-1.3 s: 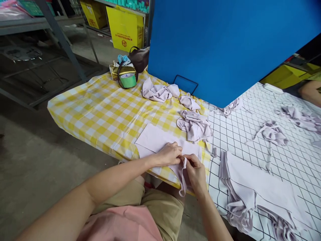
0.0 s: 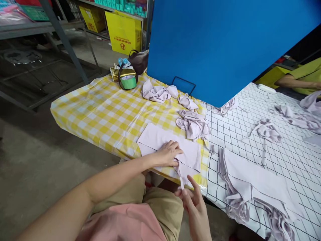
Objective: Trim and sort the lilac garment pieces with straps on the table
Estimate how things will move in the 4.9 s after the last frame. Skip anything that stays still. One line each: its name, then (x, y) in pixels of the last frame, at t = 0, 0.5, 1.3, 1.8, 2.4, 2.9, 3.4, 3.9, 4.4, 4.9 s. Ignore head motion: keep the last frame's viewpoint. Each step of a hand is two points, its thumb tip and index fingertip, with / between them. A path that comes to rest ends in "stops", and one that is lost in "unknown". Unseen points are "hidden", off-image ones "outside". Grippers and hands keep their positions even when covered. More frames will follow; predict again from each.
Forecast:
lilac camisole with straps: (170, 149) (172, 156) (172, 154) (175, 152) (165, 148) (166, 148) (170, 149) stops
left hand: (178, 164)/(182, 154) (155, 153)/(163, 142) (153, 128)/(152, 128) (153, 128)/(152, 127) (171, 173)/(170, 176) (163, 160)/(158, 170) (157, 151)/(157, 151) stops
right hand: (184, 189)/(187, 177) (168, 189)/(172, 186) (152, 208)/(149, 212) unknown

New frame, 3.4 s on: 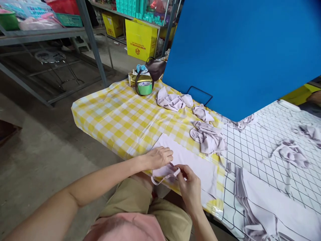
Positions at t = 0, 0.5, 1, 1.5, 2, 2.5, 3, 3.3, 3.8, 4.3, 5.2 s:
lilac camisole with straps: (185, 162) (186, 162) (185, 160) (185, 161) (185, 162) (183, 164) (184, 164) (199, 154) (242, 130) (232, 123) (182, 179)
left hand: (170, 162)/(169, 162) (172, 162)/(170, 161) (173, 162)/(171, 161) (172, 161)/(169, 162) (172, 160)/(168, 161) (163, 149)/(167, 146) (164, 137)/(163, 138) (176, 127)/(170, 127) (200, 96)/(192, 99) unknown
right hand: (180, 171)/(174, 168) (179, 163)/(173, 161) (179, 162)/(173, 160) (178, 161)/(171, 160) (175, 159)/(171, 158) (196, 186)/(189, 177) (214, 167)/(220, 174) (237, 166)/(235, 165) outside/(314, 150) (312, 134)/(317, 140) (216, 216)/(210, 216)

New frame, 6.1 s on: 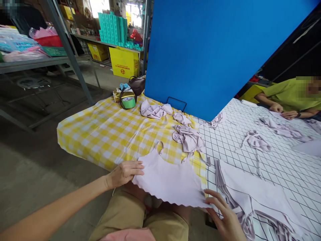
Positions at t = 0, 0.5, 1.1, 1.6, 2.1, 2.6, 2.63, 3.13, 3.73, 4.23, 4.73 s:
lilac camisole with straps: (170, 179) (177, 166) (170, 164) (171, 164) (173, 164) (172, 163) (173, 163) (173, 164) (173, 164) (268, 225) (252, 192)
left hand: (136, 170)/(144, 175) (148, 143)/(152, 142) (185, 177)/(191, 166) (187, 181)/(191, 168) (169, 161)/(175, 150) (162, 167)/(167, 155) (162, 167)/(167, 155) (153, 145)/(149, 143) (159, 148)/(158, 144) (222, 170)/(215, 156) (224, 165)/(225, 158)
right hand: (208, 204)/(206, 205) (212, 164)/(215, 168) (179, 208)/(184, 209) (185, 222)/(187, 226) (157, 203)/(158, 199) (148, 204)/(145, 199) (148, 205)/(146, 199) (205, 172)/(205, 175) (206, 165)/(205, 167) outside (302, 203)/(295, 206)

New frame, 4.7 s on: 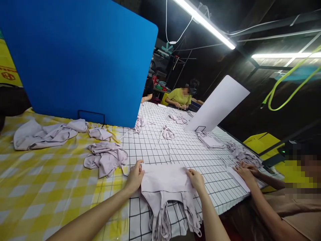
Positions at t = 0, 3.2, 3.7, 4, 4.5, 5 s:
bunch of lilac garments: hidden (143, 128) (160, 132) (180, 112) (183, 104) (136, 109)
right hand: (189, 169)/(188, 173) (146, 129)/(148, 127) (164, 122)/(165, 123) (196, 102)/(196, 104) (200, 67)/(205, 63) (152, 78)/(153, 79)

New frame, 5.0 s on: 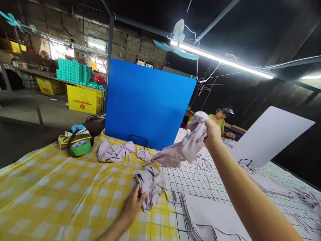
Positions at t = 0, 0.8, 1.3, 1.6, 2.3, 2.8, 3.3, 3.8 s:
bunch of lilac garments: (190, 142) (162, 173) (157, 174) stops
lilac camisole with straps: hidden hidden (176, 178) (147, 222) outside outside (112, 224) outside
left hand: (144, 193)/(141, 184) (142, 193)/(143, 187) (139, 190)/(131, 178) (141, 212)/(144, 209) (92, 228)/(99, 220) (115, 230)/(111, 233) outside (97, 234)/(96, 239)
right hand: (202, 119)/(201, 119) (169, 168)/(168, 170) (180, 159)/(170, 153) (155, 188)/(148, 185) (136, 226)/(129, 227) (135, 214)/(132, 220) outside (143, 209)/(146, 212)

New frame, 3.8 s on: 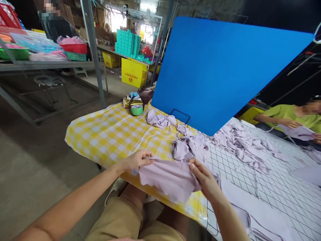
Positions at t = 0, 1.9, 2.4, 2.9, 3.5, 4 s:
lilac camisole with straps: (168, 179) (261, 225) (247, 219) (233, 210) (159, 196) (161, 190)
left hand: (156, 161)/(152, 164) (202, 192)/(198, 189) (185, 169)/(176, 163) (178, 181)/(160, 173) (198, 170)/(184, 175) (180, 164)/(180, 162)

